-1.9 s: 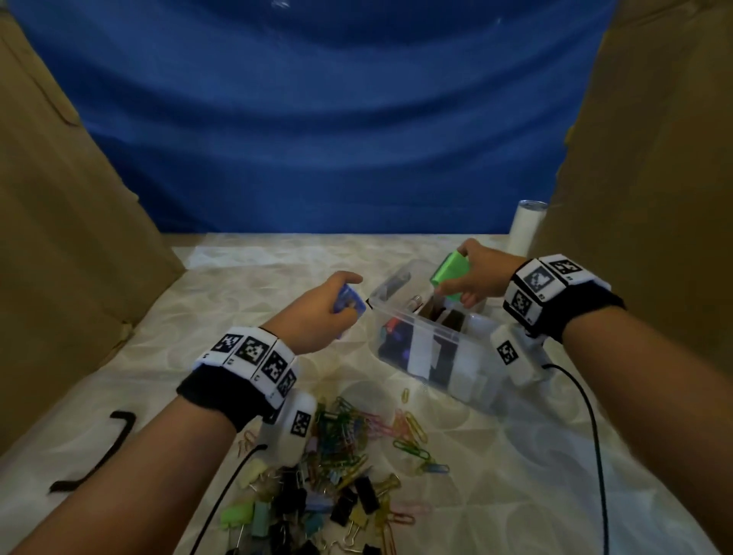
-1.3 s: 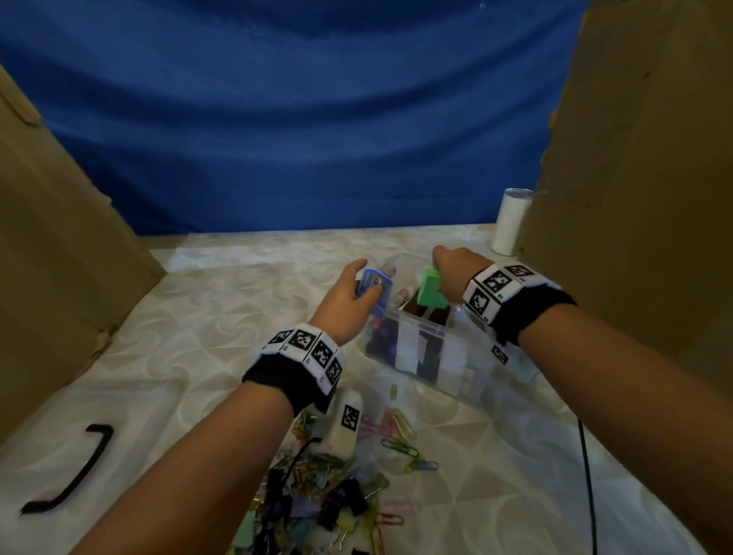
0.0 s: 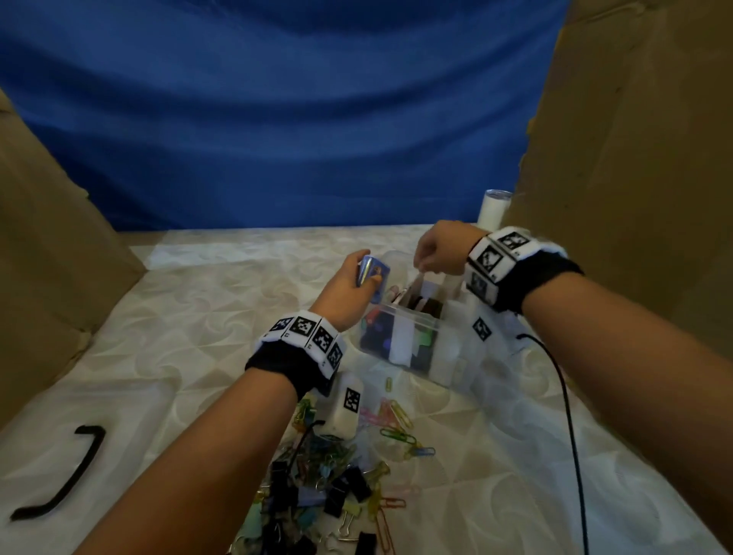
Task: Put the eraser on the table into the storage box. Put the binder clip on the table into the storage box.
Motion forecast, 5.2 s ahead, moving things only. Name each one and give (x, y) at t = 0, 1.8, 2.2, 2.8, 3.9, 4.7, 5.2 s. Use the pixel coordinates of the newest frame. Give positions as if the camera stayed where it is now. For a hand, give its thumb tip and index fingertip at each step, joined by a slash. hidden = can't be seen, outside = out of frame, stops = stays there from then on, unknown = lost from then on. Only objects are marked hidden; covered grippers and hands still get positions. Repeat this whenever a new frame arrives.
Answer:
blue eraser: (371, 275) hidden (387, 306) stops
pale yellow binder clip: hidden hidden hidden hidden (230, 472) (197, 445) hidden
left hand: (377, 276)/(369, 252) (353, 326)/(334, 321) (353, 327)/(334, 323) (344, 328)/(336, 317) (226, 487)/(234, 456) (197, 422)/(212, 423) (272, 453)/(246, 464)

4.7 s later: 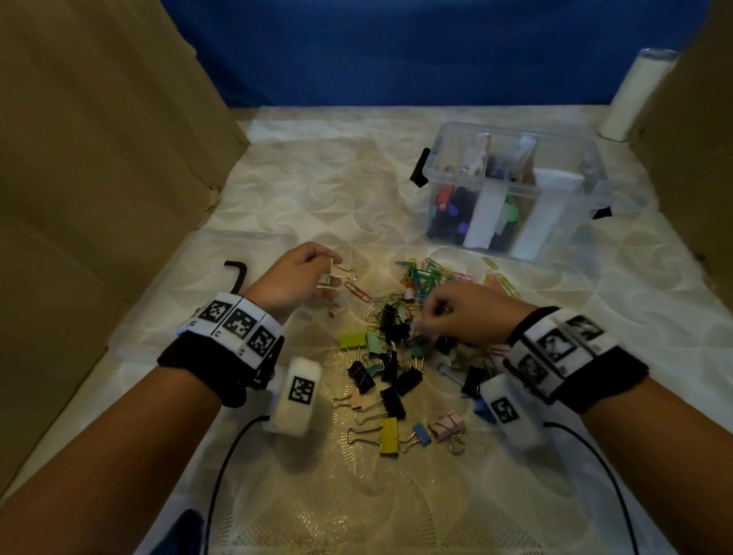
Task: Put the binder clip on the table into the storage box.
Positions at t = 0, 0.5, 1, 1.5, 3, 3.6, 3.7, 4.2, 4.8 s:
black binder clip: (388, 316) (388, 316) (391, 264) (418, 265) hidden hidden hidden hidden hidden
black binder clip: (444, 341) (444, 341) (448, 328) (569, 131) hidden hidden hidden hidden hidden
left hand: (327, 261)/(342, 262) (392, 295)/(366, 303) (381, 247)/(377, 266) (410, 252)/(400, 264) (552, 109)/(559, 105) (419, 291)/(420, 284) (417, 296)/(419, 287) (393, 277)/(390, 269) (405, 296)/(400, 299)
right hand: (412, 321)/(428, 328) (453, 264)/(459, 282) (441, 309)/(451, 314) (577, 111)/(582, 116) (577, 182)/(588, 163) (458, 296)/(453, 295) (454, 318)/(452, 311) (460, 339)/(464, 322) (429, 261)/(413, 261)

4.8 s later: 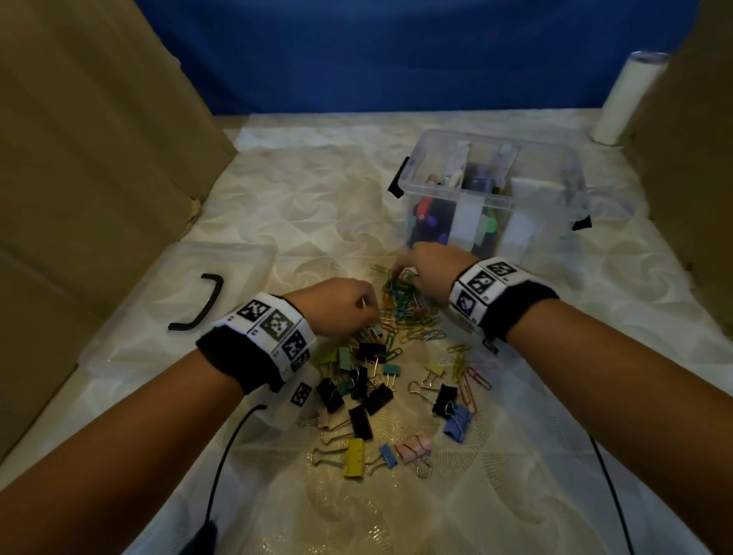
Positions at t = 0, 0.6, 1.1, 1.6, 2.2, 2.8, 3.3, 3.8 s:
black binder clip: (372, 351) (372, 351) (372, 351) (372, 351) (372, 351) (366, 350) (378, 350) (413, 297)
left hand: (379, 310)/(375, 313) (365, 314)/(364, 306) (385, 284)/(382, 291) (301, 243)/(308, 256) (306, 257)/(314, 270) (310, 325)/(321, 313) (301, 279)/(301, 296) (324, 335)/(323, 337)
right hand: (407, 273)/(391, 273) (416, 287)/(428, 286) (451, 257)/(439, 255) (452, 303)/(425, 293) (410, 301)/(393, 300) (370, 351)/(372, 341) (367, 359)/(389, 343) (407, 285)/(405, 309)

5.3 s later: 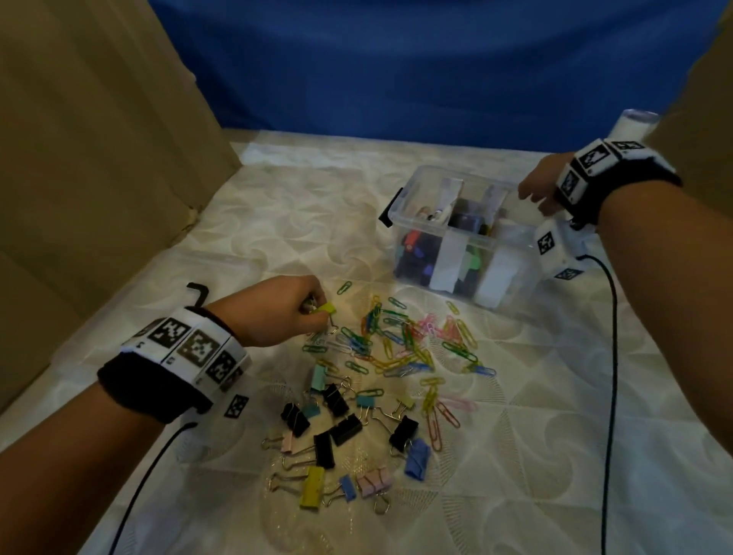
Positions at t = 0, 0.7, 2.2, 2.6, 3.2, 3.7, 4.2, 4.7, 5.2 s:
lime green binder clip: (325, 308) (528, 193) hidden hidden hidden hidden hidden hidden hidden
mint green binder clip: (318, 378) hidden hidden hidden (312, 377) (334, 343) (356, 311) (435, 236) hidden
black binder clip: (403, 434) (403, 434) (403, 436) (400, 427) (398, 430) (433, 406) (546, 173) hidden hidden
left hand: (334, 313)/(326, 308) (529, 188)/(515, 179) (351, 405)/(347, 377) (347, 398)/(340, 378) (312, 350)/(312, 344) (321, 374)/(296, 359) (373, 323)/(364, 301) (449, 249)/(444, 229) (510, 210)/(505, 205)
right hand: (521, 199)/(528, 194) (543, 236)/(561, 216) (394, 479)/(413, 431) (408, 443)/(414, 433) (392, 409)/(416, 409) (403, 427)/(420, 415) (534, 182)/(554, 190) (552, 199)/(557, 194) (551, 234)/(557, 224)

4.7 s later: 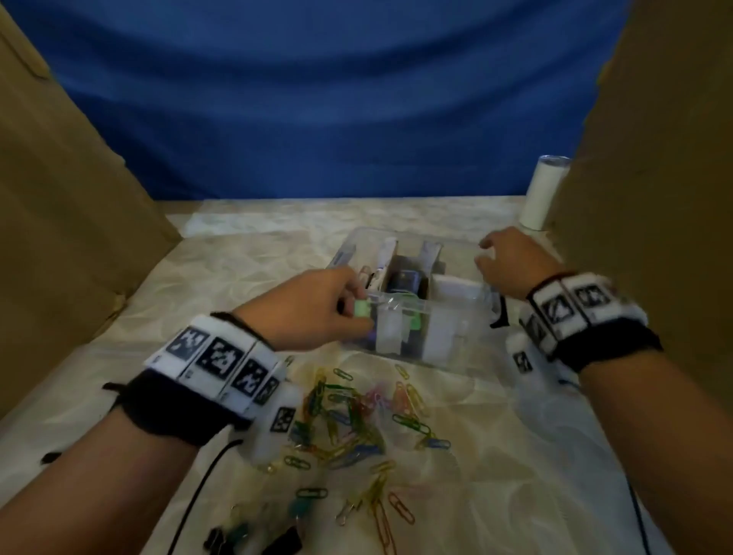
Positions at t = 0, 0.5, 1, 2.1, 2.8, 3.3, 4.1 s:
small teal binder clip: (301, 507) (301, 507) (301, 507) (301, 507) (234, 524) (242, 510) hidden
black binder clip: (281, 552) (281, 552) (281, 552) (281, 552) outside (360, 424) (467, 258)
left hand: (374, 324)/(369, 301) (443, 266)/(438, 261) (452, 254)/(464, 240) outside/(234, 507) (227, 514)/(199, 524) (235, 537)/(245, 504) (281, 388)/(285, 384)
right hand: (478, 255)/(484, 247) (484, 288)/(490, 276) (482, 292)/(489, 282) (348, 489)/(340, 483) (255, 533)/(289, 472) (250, 550)/(280, 495) (444, 240)/(470, 248)

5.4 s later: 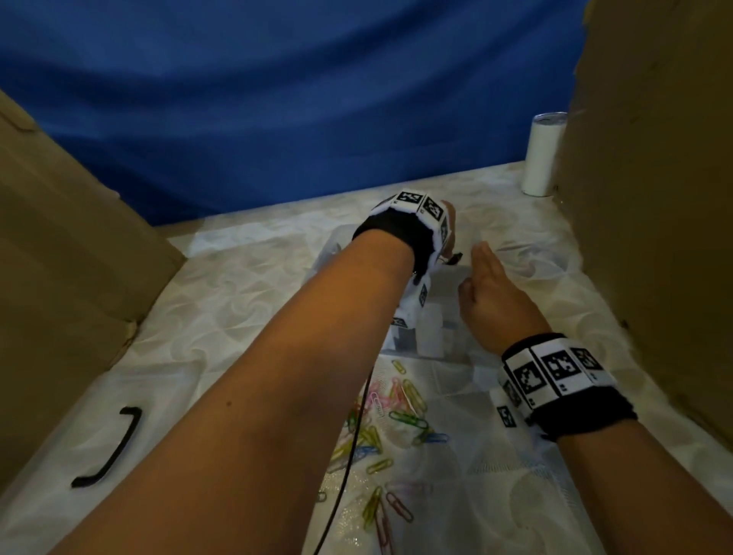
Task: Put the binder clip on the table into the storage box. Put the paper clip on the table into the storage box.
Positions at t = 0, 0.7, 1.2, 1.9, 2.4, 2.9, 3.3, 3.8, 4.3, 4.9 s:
black binder clip: outside outside outside outside outside (209, 505) (254, 446) (306, 400) (440, 229) hidden
large yellow binder clip: outside outside outside outside outside outside (433, 251) hidden hidden hidden
left hand: (453, 254)/(430, 241) (315, 338)/(324, 305) outside outside outside (205, 511)/(229, 494) (256, 452)/(266, 437) (308, 409)/(316, 391) (433, 227)/(434, 220) (435, 222)/(436, 214)
right hand: (466, 276)/(475, 244) (404, 316)/(409, 266) outside outside outside outside (412, 268)/(435, 264) (439, 230)/(443, 225) (470, 272)/(477, 248) (470, 274)/(469, 270)

